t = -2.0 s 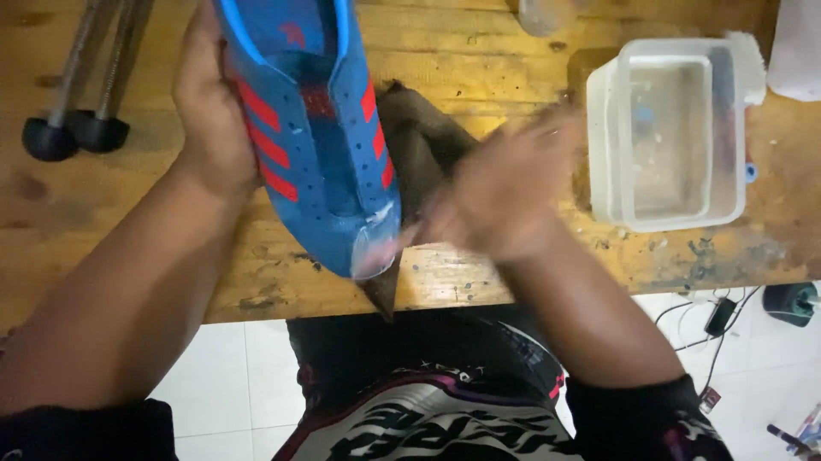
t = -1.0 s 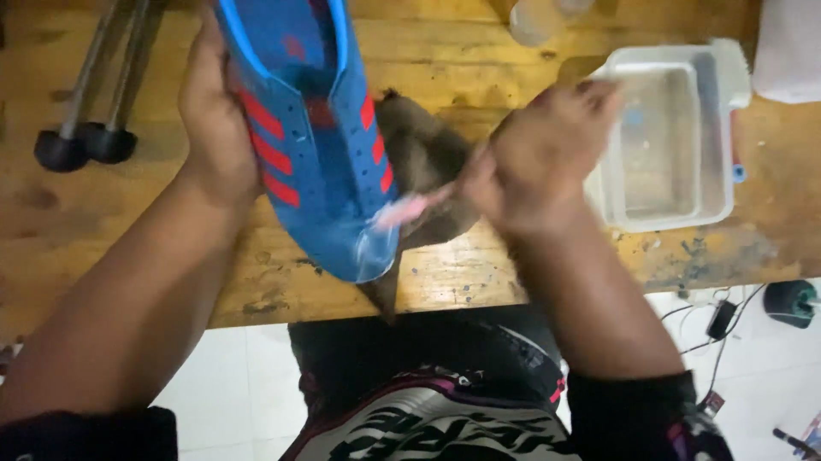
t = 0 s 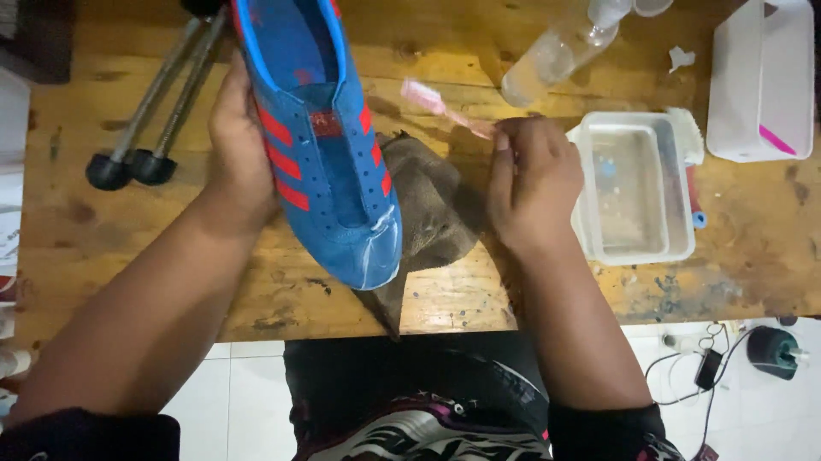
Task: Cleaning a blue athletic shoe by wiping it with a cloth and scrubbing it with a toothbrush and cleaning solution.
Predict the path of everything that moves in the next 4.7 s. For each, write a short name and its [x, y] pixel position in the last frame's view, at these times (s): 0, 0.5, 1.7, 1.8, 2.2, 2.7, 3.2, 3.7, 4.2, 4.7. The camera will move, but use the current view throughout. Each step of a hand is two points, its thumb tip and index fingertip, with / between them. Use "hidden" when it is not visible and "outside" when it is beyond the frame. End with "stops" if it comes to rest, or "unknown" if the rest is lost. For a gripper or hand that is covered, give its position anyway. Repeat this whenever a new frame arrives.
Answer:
blue sneaker with red stripes: [323, 134] [311, 122] [285, 106] [288, 106] [303, 109] [312, 115] stops
pink toothbrush: [477, 127] [463, 135] [416, 78] stops
brown cloth: [427, 215] [427, 215] [422, 233] [433, 235] [404, 220] [408, 199] [393, 205] [396, 200] [414, 191] [414, 188]
left hand: [244, 51]/[304, 80] [221, 45]/[275, 68] [171, 25]/[234, 20] [175, 25]/[233, 11] [205, 33]/[255, 20] [217, 39]/[260, 27] [214, 39]/[255, 26] [224, 36]/[267, 34] [229, 37]/[261, 25] [228, 38]/[269, 51]
right hand: [511, 141]/[501, 141] [470, 146]/[477, 129] [468, 219]/[458, 200] [490, 217]/[480, 201] [438, 247]/[417, 213] [364, 237]/[352, 215] [361, 275]/[342, 267] [370, 274]/[355, 262] [404, 216]/[376, 207] [405, 218]/[371, 208]

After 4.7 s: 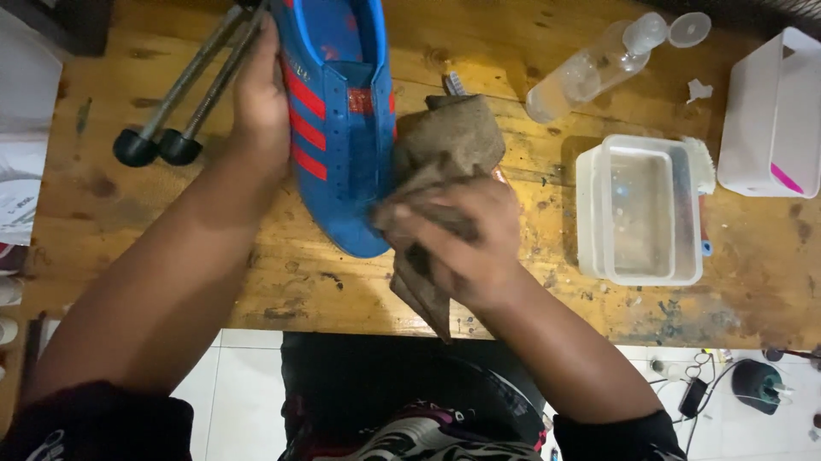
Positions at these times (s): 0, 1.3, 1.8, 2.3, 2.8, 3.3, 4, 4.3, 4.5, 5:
brown cloth: [443, 192] [443, 193] [446, 196] [449, 204] [450, 196] [454, 208] [456, 203] [454, 202] [449, 209] [449, 197]
left hand: [271, 28]/[307, 45] [264, 26]/[300, 30] [256, 23]/[294, 36] [233, 23]/outside [252, 29]/[302, 9] [249, 27]/[302, 25] [255, 24]/[296, 35] [253, 23]/[293, 44] [255, 30]/[298, 28] [248, 30]/outside
right hand: [429, 220]/[397, 208] [426, 250]/[395, 236] [415, 252]/[395, 256] [471, 231]/[442, 213] [432, 247]/[409, 227] [506, 207]/[481, 187] [429, 253]/[413, 250] [416, 248]/[415, 252] [445, 252]/[420, 230] [403, 248]/[379, 234]

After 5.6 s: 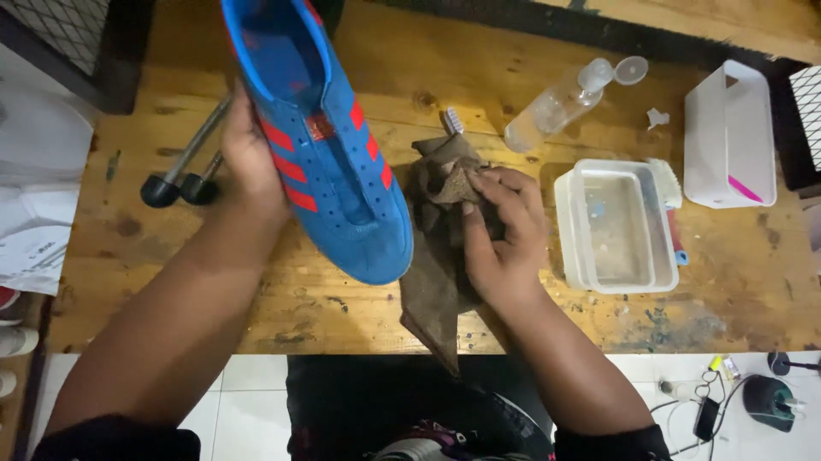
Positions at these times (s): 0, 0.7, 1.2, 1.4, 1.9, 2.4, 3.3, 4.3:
blue sneaker with red stripes: [318, 138] [317, 131] [326, 135] [328, 137] [333, 139] [334, 140] [337, 142] [363, 179]
pink toothbrush: [454, 123] [454, 123] [454, 123] [454, 123] [463, 124] [452, 132] [442, 137] [443, 254]
left hand: [246, 83]/[281, 76] [235, 88]/[279, 67] [236, 87]/[279, 65] [234, 88]/[280, 68] [246, 93]/[290, 71] [251, 94]/[293, 73] [252, 93]/[297, 76] [310, 109]/[343, 129]
right hand: [473, 203]/[474, 175] [506, 182]/[505, 161] [479, 203]/[487, 184] [481, 196]/[495, 171] [483, 205]/[491, 177] [475, 217]/[487, 188] [485, 208]/[500, 170] [450, 224]/[479, 251]

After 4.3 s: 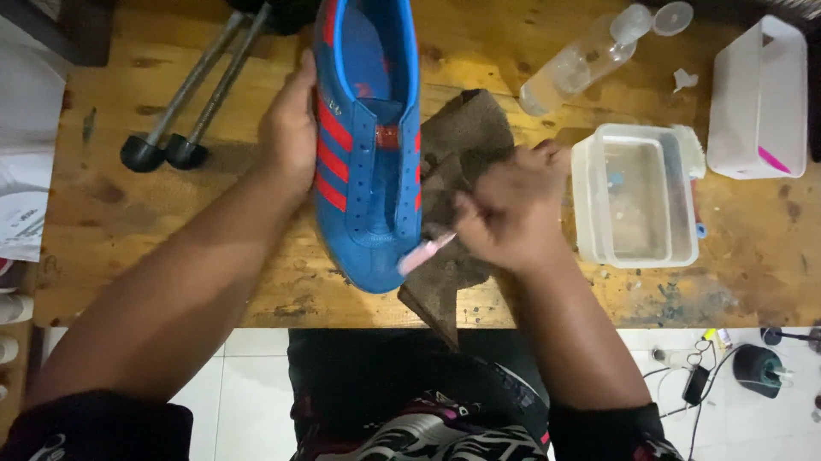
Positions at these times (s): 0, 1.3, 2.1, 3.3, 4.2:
blue sneaker with red stripes: [368, 141] [377, 155] stops
pink toothbrush: [464, 225] [455, 230] [457, 217] [457, 219] [476, 204]
left hand: [308, 56]/[346, 82] [323, 64]/[371, 63] [325, 69]/[365, 81] stops
right hand: [466, 191]/[494, 221] [456, 210]/[479, 230] [469, 192]/[494, 213] [454, 199]/[472, 214] [468, 189]/[475, 206]

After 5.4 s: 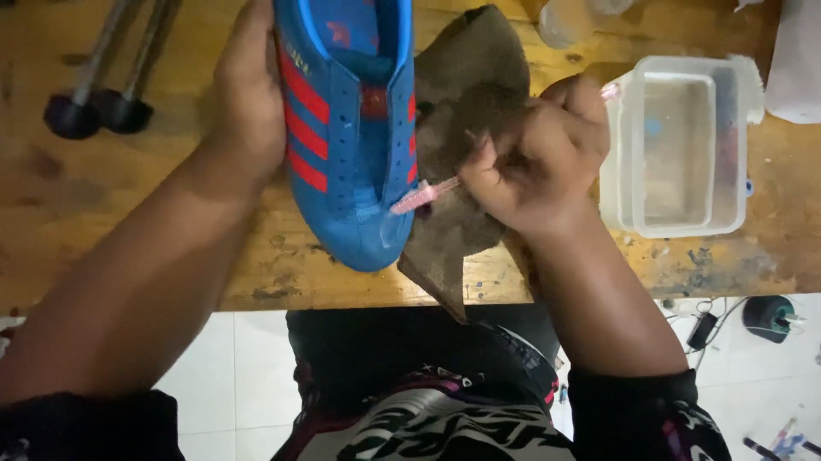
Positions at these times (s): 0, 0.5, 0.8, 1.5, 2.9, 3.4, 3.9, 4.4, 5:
pink toothbrush: [475, 173] [443, 201] [473, 171] [443, 204] [480, 166] [454, 199] [478, 169] [483, 169] [478, 175]
right hand: [462, 153]/[471, 172] [457, 155]/[466, 170] [457, 154]/[465, 168] [446, 169]/[457, 174] [472, 145]/[484, 167] [439, 172]/[463, 175] [457, 161]/[472, 175] [483, 138]/[513, 165] [478, 141]/[508, 169]

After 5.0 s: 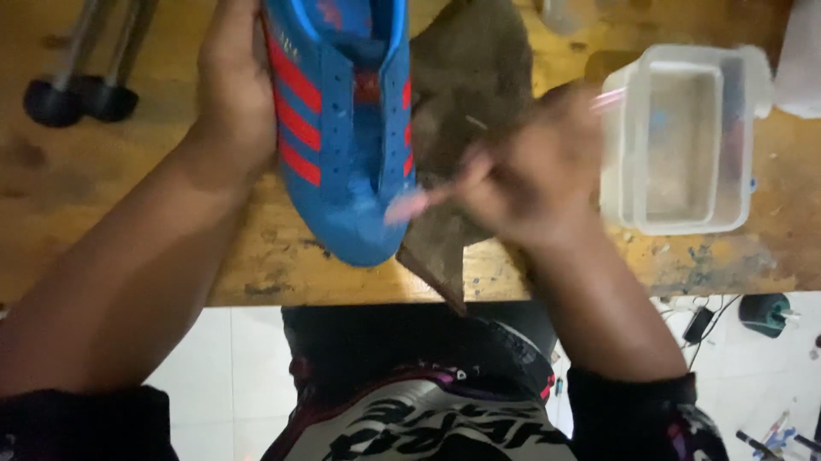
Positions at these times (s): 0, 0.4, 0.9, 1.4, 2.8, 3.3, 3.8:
blue sneaker with red stripes: [345, 108] [345, 109] [341, 110] [318, 71] [304, 41] [306, 42] [319, 57]
pink toothbrush: [475, 174] [484, 165] [506, 172] [551, 45] hidden hidden [490, 12]
brown cloth: [458, 138] [458, 138] [458, 138] [458, 138] [458, 138] [458, 138] [465, 167]
left hand: [264, 1]/outside outside outside outside outside outside outside
right hand: [475, 139]/[505, 168] [473, 138]/[508, 165] [529, 113]/[547, 140] [590, 66]/[580, 48] [533, 111]/[541, 85] [504, 97]/[529, 56] [511, 123]/[521, 134]

